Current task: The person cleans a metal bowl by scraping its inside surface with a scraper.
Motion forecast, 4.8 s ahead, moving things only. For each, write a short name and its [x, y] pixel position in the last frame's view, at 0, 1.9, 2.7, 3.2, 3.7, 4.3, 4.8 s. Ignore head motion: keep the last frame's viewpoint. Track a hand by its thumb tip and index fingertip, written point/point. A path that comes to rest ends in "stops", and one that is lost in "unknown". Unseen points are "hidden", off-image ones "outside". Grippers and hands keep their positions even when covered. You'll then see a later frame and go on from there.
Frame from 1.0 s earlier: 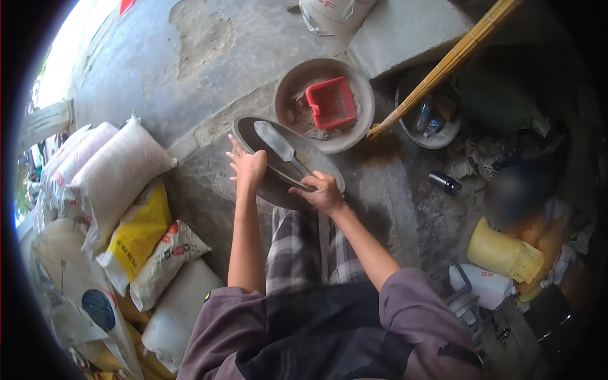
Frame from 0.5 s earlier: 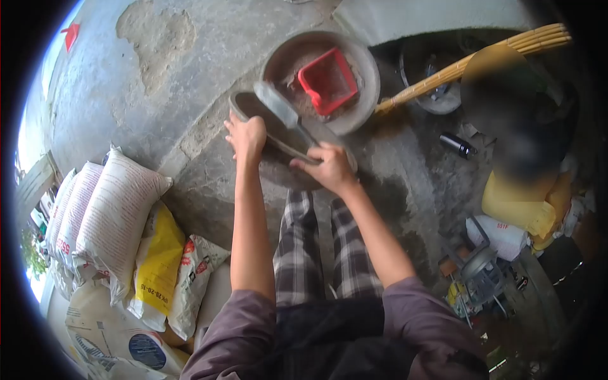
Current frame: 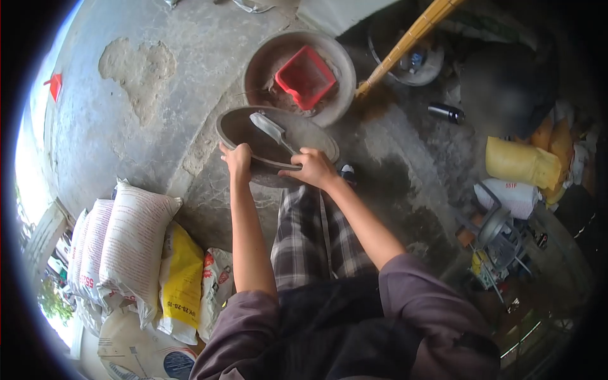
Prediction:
round metal bowl: [277, 145] [384, 161] stops
flat metal scraper with handle: [274, 132] [448, 208] hidden hidden hidden hidden hidden
left hand: [247, 150]/[222, 140] [381, 209]/[380, 204] [447, 266]/[448, 251] [480, 331]/[478, 328] [449, 360]/[446, 359] [457, 344]/[455, 343] [453, 349]/[452, 347]
right hand: [282, 177]/[298, 167] [422, 239]/[424, 231] [457, 318]/[453, 312] [460, 315]/[454, 315] [442, 314]/[439, 312] [454, 316]/[450, 314] [454, 322]/[451, 320]

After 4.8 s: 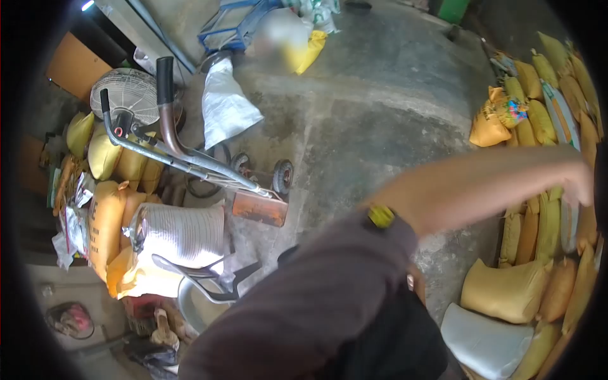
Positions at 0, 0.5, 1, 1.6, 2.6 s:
right hand: [402, 262]/[405, 257] [424, 116]/[419, 120] [361, 44]/[357, 54] [320, 23]/[325, 32] outside

